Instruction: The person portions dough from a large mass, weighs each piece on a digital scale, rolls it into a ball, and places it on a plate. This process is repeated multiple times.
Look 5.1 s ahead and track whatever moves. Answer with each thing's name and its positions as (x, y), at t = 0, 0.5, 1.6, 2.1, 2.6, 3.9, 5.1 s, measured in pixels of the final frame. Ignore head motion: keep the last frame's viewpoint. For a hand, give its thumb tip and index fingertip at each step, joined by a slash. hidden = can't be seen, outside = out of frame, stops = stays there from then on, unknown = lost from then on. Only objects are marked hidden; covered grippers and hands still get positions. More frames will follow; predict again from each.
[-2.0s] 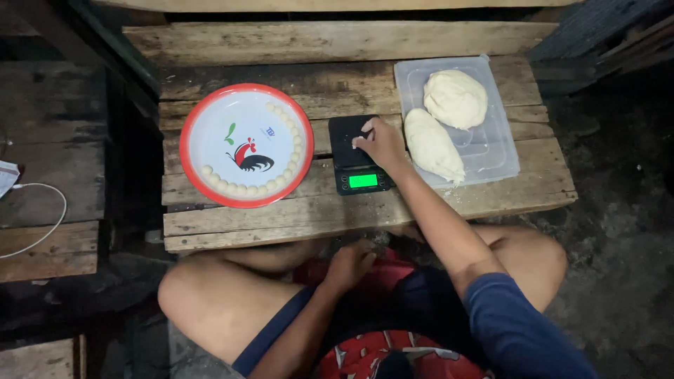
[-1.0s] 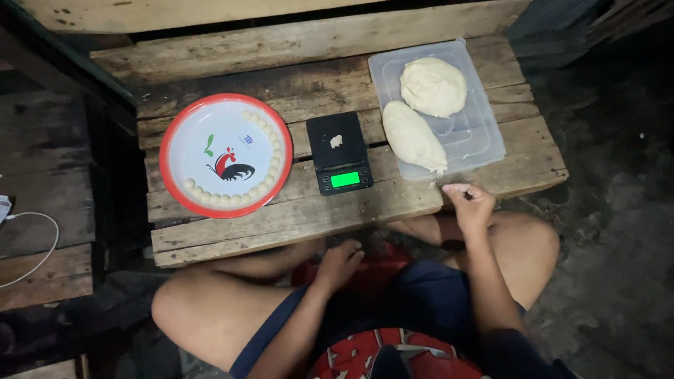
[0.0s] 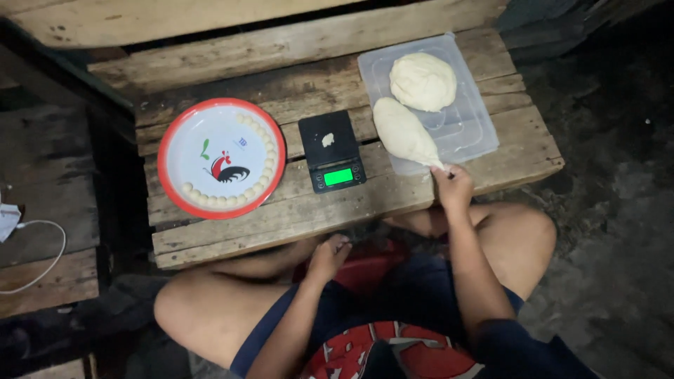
left hand: (351, 245)/(349, 240) (356, 248)/(354, 241) (357, 259)/(356, 244) (357, 257)/(356, 246) (360, 258)/(358, 250) (405, 171)/(407, 167) (383, 160)/(392, 150)
right hand: (432, 166)/(441, 169) (396, 154)/(388, 154) (324, 139)/(325, 141) (372, 140)/(374, 125) (444, 183)/(453, 174) (436, 167)/(447, 158) (435, 164)/(446, 155)

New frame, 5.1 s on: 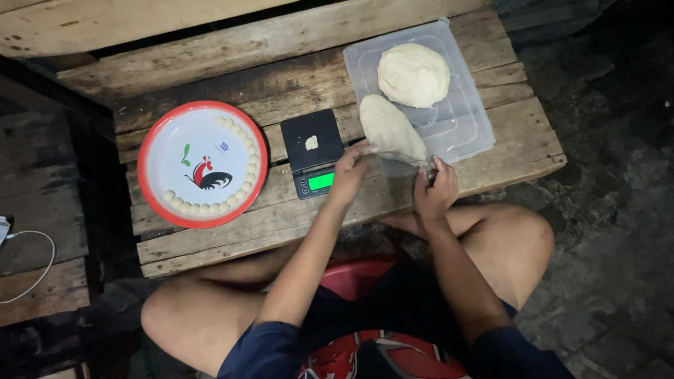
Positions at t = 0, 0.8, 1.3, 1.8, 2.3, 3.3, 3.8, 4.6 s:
small dough piece: (312, 142) (314, 140) (313, 142) (313, 142) (315, 144) (304, 206) (309, 219) (349, 236)
left hand: (369, 161)/(378, 150) (315, 140)/(313, 146) (292, 127)/(293, 123) (301, 147)/(302, 151) (317, 152)/(316, 137) (293, 184)/(312, 187) (306, 200)/(313, 197) (344, 231)/(348, 209)
right hand: (423, 165)/(434, 156) (426, 165)/(435, 157) (427, 166)/(436, 155) (428, 166)/(437, 157) (429, 167)/(437, 158) (396, 159)/(402, 148) (402, 151)/(399, 155) (351, 233)/(353, 191)

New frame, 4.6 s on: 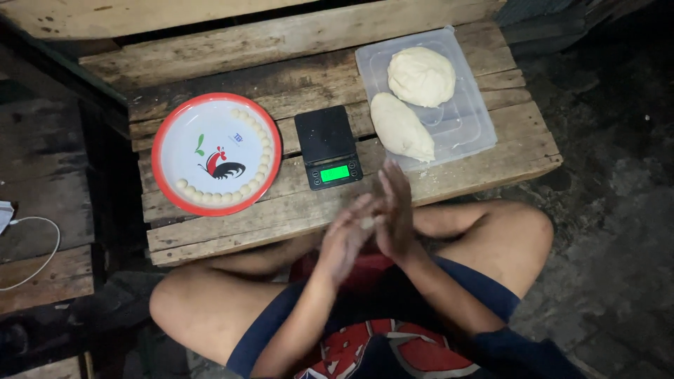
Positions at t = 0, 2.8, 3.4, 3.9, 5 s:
small dough piece: (366, 223) hidden hidden (358, 263) (243, 134)
left hand: (360, 219)/(364, 199) (346, 267)/(350, 229) (357, 246)/(354, 228) (333, 233)/(351, 224) (213, 109)/(214, 107)
right hand: (374, 215)/(373, 178) (381, 287)/(385, 238) (391, 269)/(380, 260) (340, 249)/(354, 207) (383, 198)/(388, 176)

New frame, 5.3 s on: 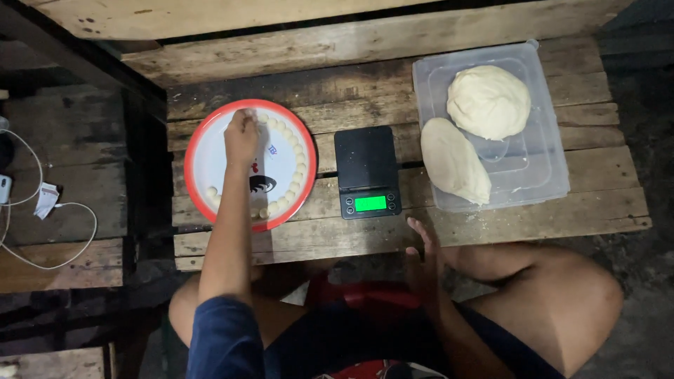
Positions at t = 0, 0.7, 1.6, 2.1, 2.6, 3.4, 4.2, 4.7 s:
small dough piece: (251, 114) (263, 121) stops
left hand: (249, 121)/(250, 112) (220, 165)/(212, 153) (321, 242)/(331, 242) (375, 268)/(371, 238) (393, 283)/(392, 246) (463, 259)/(463, 221) (460, 260)/(462, 220) (445, 250)/(460, 220)
right hand: (409, 248)/(416, 221) (405, 236)/(411, 236) (384, 258)/(382, 256) (378, 303)/(376, 271) (397, 376)/(386, 300) (477, 199)/(483, 187) (494, 200)/(496, 191) (492, 200)/(486, 196)

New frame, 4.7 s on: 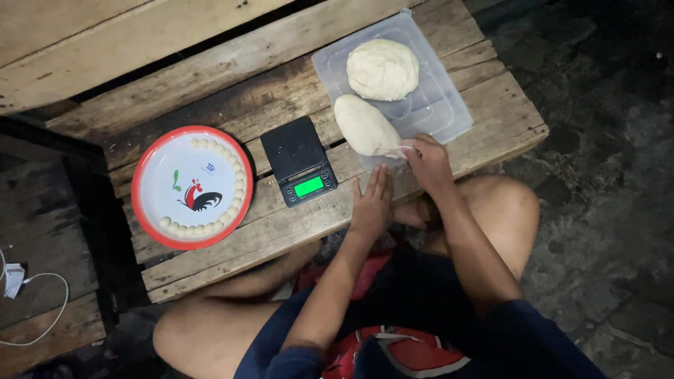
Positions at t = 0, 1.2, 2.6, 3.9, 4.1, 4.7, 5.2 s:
small dough piece: (405, 149) (422, 157) (287, 147) (286, 155) stops
left hand: (390, 205)/(391, 173) (390, 200)/(390, 174) (293, 151)/(282, 130) (285, 142)/(283, 141) (290, 157)/(288, 157) (341, 234)/(342, 227) (336, 231)/(333, 225)
right hand: (403, 144)/(398, 142) (422, 155)/(422, 146) (388, 182)/(404, 156) (402, 153)/(413, 135) (402, 150)/(407, 141) (411, 148)/(412, 148) (388, 159)/(381, 164)

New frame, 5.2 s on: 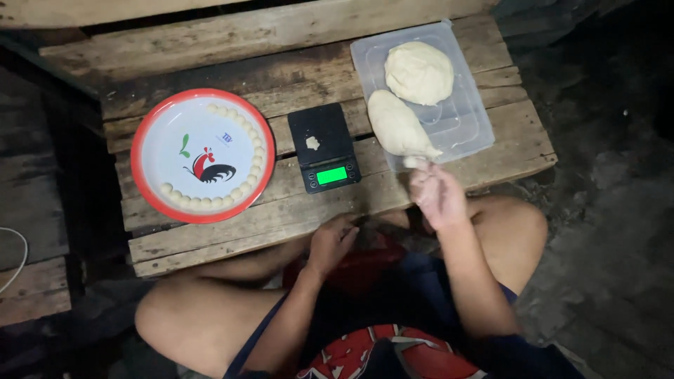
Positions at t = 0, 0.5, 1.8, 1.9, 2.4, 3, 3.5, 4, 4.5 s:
left hand: (358, 227)/(355, 221) (352, 228)/(354, 218) (355, 224)/(357, 218) (358, 224)/(359, 218) (422, 211)/(423, 183) (418, 225)/(419, 189) (419, 206)/(408, 181) (413, 214)/(413, 196) (419, 209)/(411, 191)
right hand: (430, 163)/(421, 167) (317, 133)/(316, 136) (447, 157)/(453, 149) (436, 161)/(448, 144) (435, 157)/(442, 162) (363, 150)/(358, 155) (315, 138)/(320, 138) (367, 123)/(361, 119) (444, 169)/(453, 171)

